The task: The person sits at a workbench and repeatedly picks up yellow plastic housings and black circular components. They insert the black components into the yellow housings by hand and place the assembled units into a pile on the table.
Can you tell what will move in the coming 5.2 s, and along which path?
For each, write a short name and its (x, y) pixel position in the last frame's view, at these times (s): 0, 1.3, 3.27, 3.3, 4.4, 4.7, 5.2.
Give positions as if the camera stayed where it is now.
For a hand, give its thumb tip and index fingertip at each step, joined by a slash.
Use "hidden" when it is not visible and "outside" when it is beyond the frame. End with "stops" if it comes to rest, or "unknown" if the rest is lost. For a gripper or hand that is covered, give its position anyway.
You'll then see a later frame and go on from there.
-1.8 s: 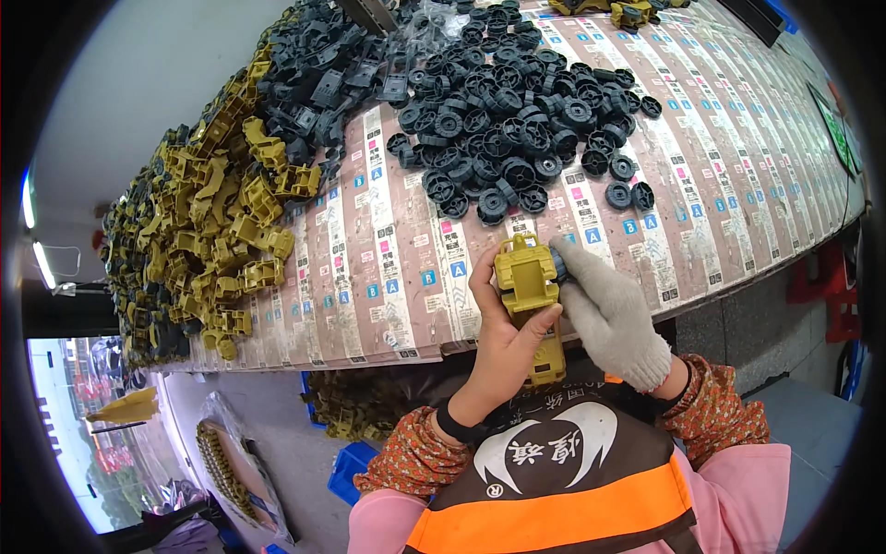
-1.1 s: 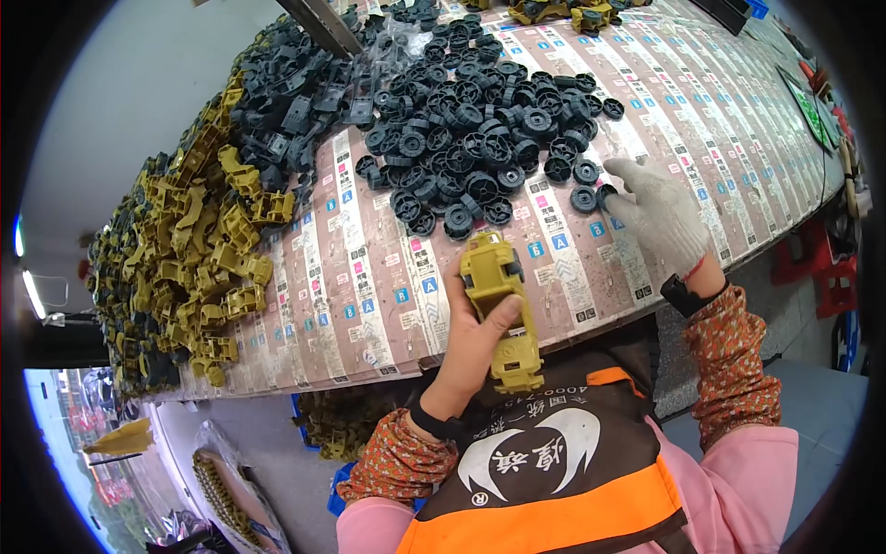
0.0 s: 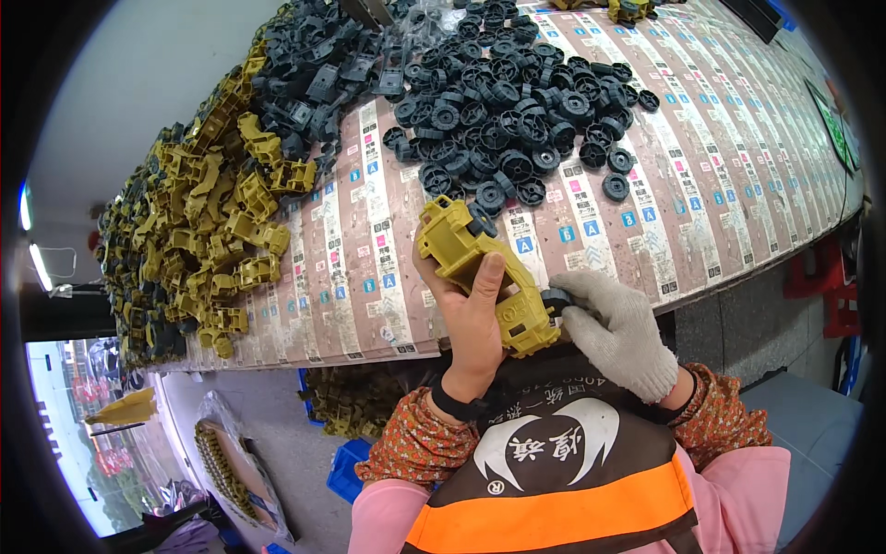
yellow plastic housing: (487, 277) outside hidden hidden hidden hidden hidden
yellow plastic housing: hidden hidden (431, 280) (437, 284) (527, 324) (540, 324) (490, 291)
black plastic wheel: (482, 219) outside hidden hidden hidden hidden hidden
black plastic wheel: (616, 186) (616, 186) (586, 194) (582, 201) (559, 277) (573, 277) (482, 226)
black plastic wheel: (620, 161) (620, 161) (620, 161) (620, 161) (620, 161) (620, 161) (618, 217)
left hand: (494, 255)/(439, 226) (394, 243)/(370, 214) (410, 261)/(440, 242) (416, 261)/(445, 245) (541, 312)/(509, 258) (552, 309)/(535, 261) (463, 257)/(487, 251)
right hand: (571, 315)/(560, 285) (584, 31)/(588, 34) (594, 200)/(591, 182) (590, 212)/(588, 192) (566, 287)/(552, 263) (600, 269)/(581, 251) (623, 215)/(619, 194)

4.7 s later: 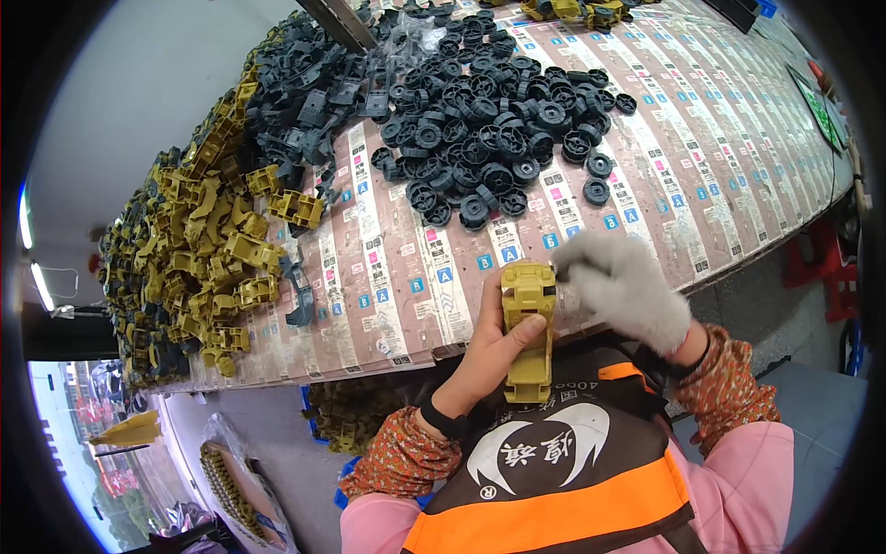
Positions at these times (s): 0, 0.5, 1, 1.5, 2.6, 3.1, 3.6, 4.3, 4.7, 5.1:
yellow plastic housing: (527, 330) (477, 301) (475, 296) (485, 297) (479, 297) (492, 306) (511, 312) (500, 328) (455, 325) (441, 318)
black plastic wheel: (556, 281) (467, 238) (462, 235) hidden hidden hidden hidden hidden hidden hidden
black plastic wheel: (595, 191) (594, 220) (525, 311) hidden hidden hidden hidden hidden hidden hidden
black plastic wheel: (599, 165) (599, 165) (599, 165) (599, 165) (599, 165) (584, 200) (532, 261) (515, 286) (463, 278) (435, 269)
left hand: (538, 314)/(520, 269) (448, 269)/(473, 262) (454, 265)/(470, 258) (504, 288)/(442, 247) (463, 264)/(463, 242) (470, 271)/(493, 265) (515, 288)/(486, 247) (519, 320)/(470, 269) (455, 297)/(427, 263) (411, 284)/(427, 269)
right hand: (582, 272)/(562, 256) (603, 218)/(598, 198) (544, 321)/(525, 298) (553, 340)/(533, 296) (616, 182)/(621, 168) (579, 216)/(576, 197) (543, 280)/(533, 241) (538, 315)/(522, 281) (522, 187)/(547, 185) (519, 208)/(526, 191)

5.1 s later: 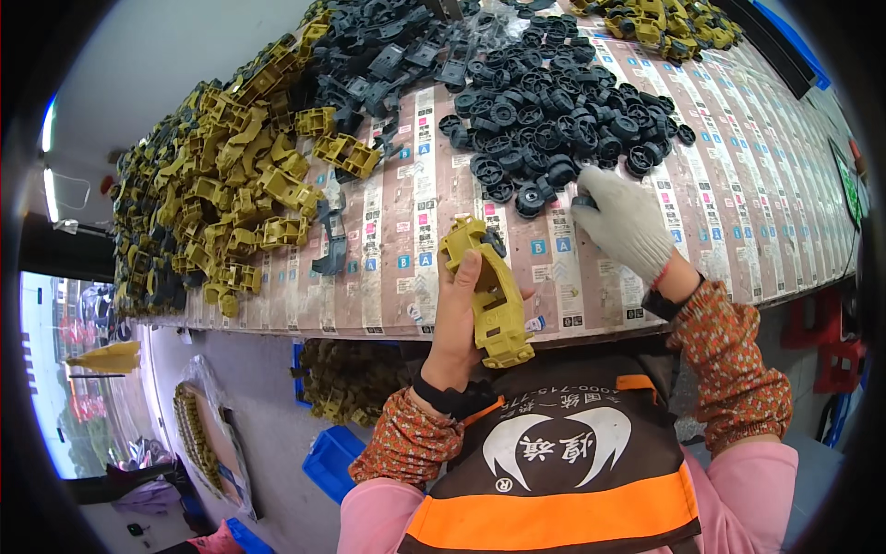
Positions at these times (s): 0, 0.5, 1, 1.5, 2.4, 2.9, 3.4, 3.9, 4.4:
yellow plastic housing: (489, 292) (496, 281) (500, 278) (522, 226) hidden hidden hidden hidden hidden
yellow plastic housing: (347, 155) (347, 155) (347, 155) (347, 155) (347, 155) (347, 155) (347, 155) (344, 167) (325, 175)
black plastic wheel: (584, 202) (558, 298) (562, 309) hidden hidden hidden hidden hidden hidden
dark grey plastic chassis piece: (331, 242) (331, 242) (331, 242) (331, 242) (331, 242) (384, 211) hidden hidden hidden
left hand: (469, 250)/(482, 241) (466, 245)/(489, 238) (496, 252)/(453, 219) (515, 219)/(456, 183) (309, 249)/(293, 238) (415, 233)/(398, 201) (297, 38)/(289, 48) (353, 149)/(309, 141) (297, 190)/(318, 153)
right hand: (580, 203)/(587, 189) (558, 313)/(550, 285) (569, 336)/(559, 303) (551, 300)/(569, 236) (661, 93)/(648, 80) (679, 218)/(668, 193) (665, 256)/(657, 231) (662, 256)/(654, 235) (638, 252)/(633, 236)

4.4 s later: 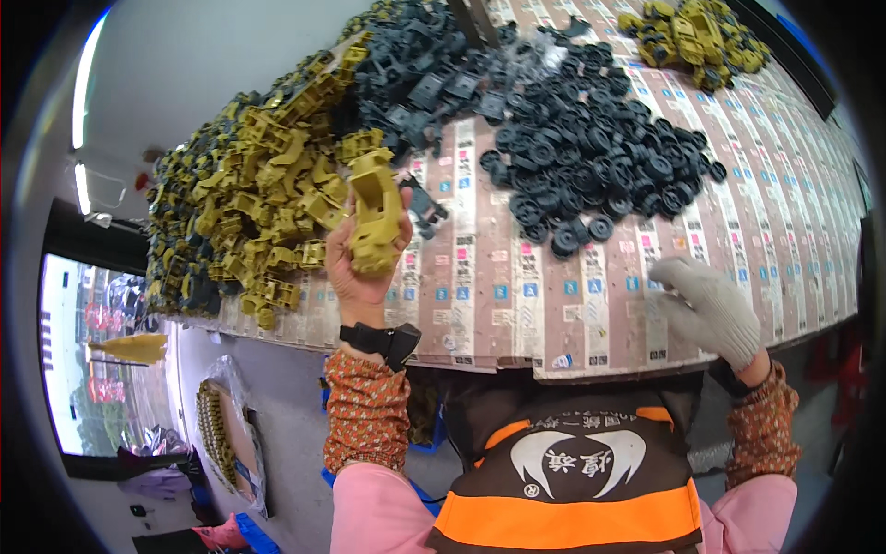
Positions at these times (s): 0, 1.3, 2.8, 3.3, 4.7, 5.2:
yellow plastic housing: (374, 212) (549, 343) (521, 323) (528, 319) (597, 320) (590, 287)
black plastic wheel: hidden (593, 300) (520, 270) (525, 266) hidden (608, 335)
black plastic wheel: (598, 229) (598, 229) (618, 261) (583, 339) hidden (523, 274)
left hand: (343, 217)/(365, 181) (559, 328)/(552, 300) (517, 296)/(516, 281) (533, 299)/(523, 284) (601, 345)/(584, 263) (543, 273)/(548, 236)
right hand: (667, 297)/(663, 281) (596, 310)/(591, 280) (631, 268)/(626, 251) (596, 347)/(583, 322) (635, 310)/(634, 254) (645, 316)/(634, 301)

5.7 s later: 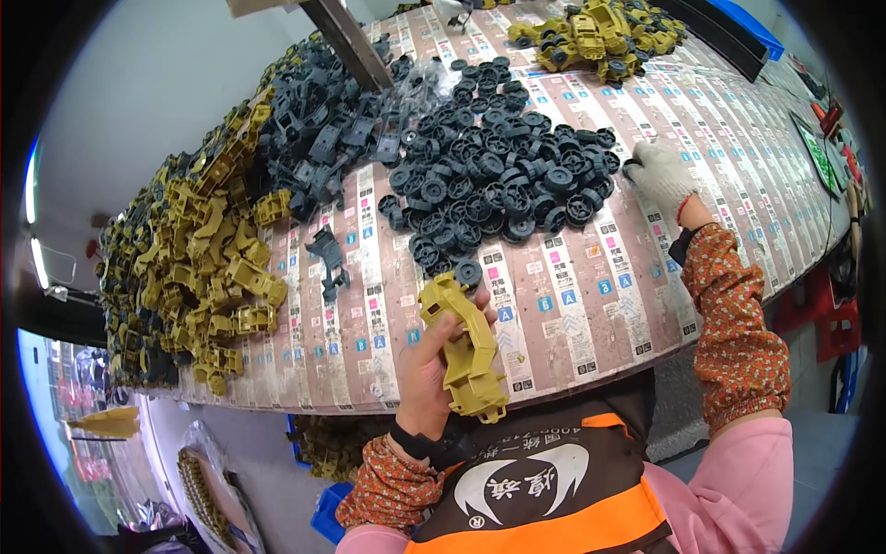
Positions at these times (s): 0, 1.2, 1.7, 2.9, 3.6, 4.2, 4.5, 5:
yellow plastic housing: (464, 346) (517, 370) (489, 361) (461, 356) (456, 352) (463, 354) (461, 355) (526, 88)
black plastic wheel: (633, 169) (545, 323) hidden (454, 299) (442, 297) hidden hidden hidden
black plastic wheel: hidden hidden (577, 206) (569, 286) (515, 363) hidden hidden hidden
left hand: (443, 310)/(467, 290) (531, 360)/(497, 304) (500, 336)/(464, 283) (455, 327)/(430, 294) (457, 328)/(398, 292) (477, 337)/(405, 297) (481, 348)/(387, 319) (382, 310)/(365, 283)
right hand: (631, 166)/(639, 158) (553, 336)/(537, 315) (589, 198)/(583, 188) (574, 287)/(573, 274) (528, 374)/(512, 346) (532, 392)/(512, 352) (520, 405)/(511, 343) (565, 142)/(548, 109)

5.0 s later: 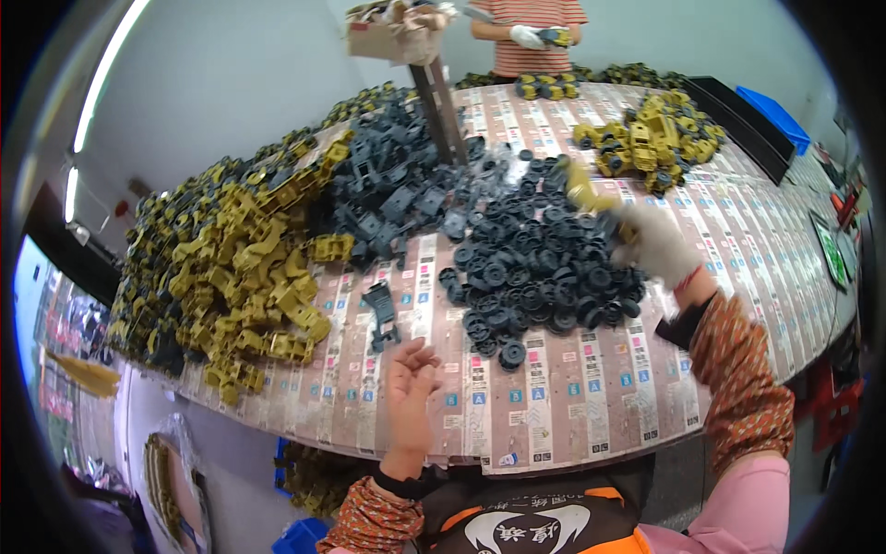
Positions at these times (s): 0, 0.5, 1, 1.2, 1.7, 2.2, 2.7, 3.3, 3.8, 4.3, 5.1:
yellow plastic housing: (302, 313) (302, 313) (313, 292) (325, 314) (450, 391) (462, 404) (499, 444) (506, 442) (496, 445) (447, 430) (455, 422)
black plastic wheel: hidden hidden hidden hidden hidden (572, 306) (522, 392) (526, 406) (510, 406) (450, 383) (457, 375)
black plastic wheel: hidden hidden hidden hidden hidden hidden (590, 332) (590, 332) (590, 332) (534, 357) (508, 445)
left hand: (431, 369)/(419, 341) (296, 350)/(283, 339) (349, 312)/(324, 291) (361, 341)/(339, 315) (452, 413)/(429, 361) (463, 378)/(459, 355) (499, 419)/(500, 399) (519, 434)/(497, 399) (505, 427)/(491, 400) (434, 401)/(445, 388) (461, 405)/(438, 382)
right hand: (616, 250)/(608, 219) (632, 202)/(628, 192) (628, 341)/(617, 312) (635, 339)/(627, 319) (577, 321)/(570, 310) (580, 318)/(581, 310) (531, 407)/(527, 391) (537, 425)/(535, 399) (533, 398)/(522, 381) (539, 364)/(532, 343) (518, 460)/(512, 426)

